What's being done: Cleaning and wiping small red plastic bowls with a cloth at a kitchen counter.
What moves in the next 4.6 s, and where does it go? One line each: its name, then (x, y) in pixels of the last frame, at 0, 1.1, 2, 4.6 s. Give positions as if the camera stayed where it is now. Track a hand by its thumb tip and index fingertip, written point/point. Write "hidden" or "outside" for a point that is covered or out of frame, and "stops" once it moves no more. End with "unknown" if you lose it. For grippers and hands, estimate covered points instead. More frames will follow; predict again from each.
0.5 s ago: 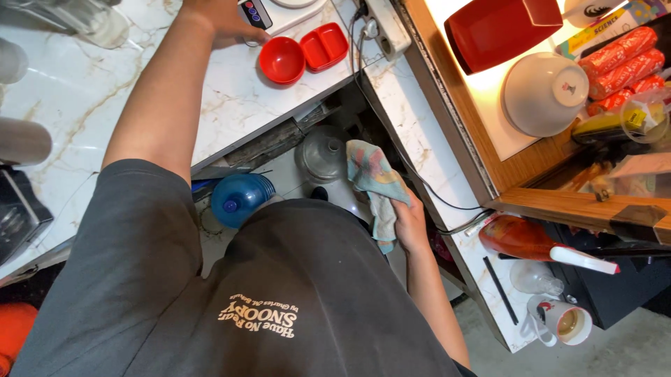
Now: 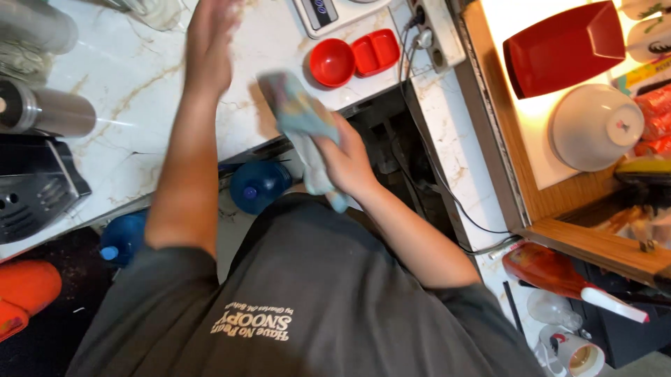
patterned light blue cloth: (304, 131) (251, 56) stops
small round red bowl: (331, 63) (325, 82) (422, 134) hidden
red two-compartment dish: (374, 52) (363, 70) (487, 169) (578, 203)
left hand: (230, 21)/(233, 3) (334, 108)/(339, 36) (430, 157)/(469, 113) unknown
right hand: (313, 134)/(311, 107) (347, 88)/(397, 38) (469, 164)/(536, 167) (551, 199)/(583, 197)

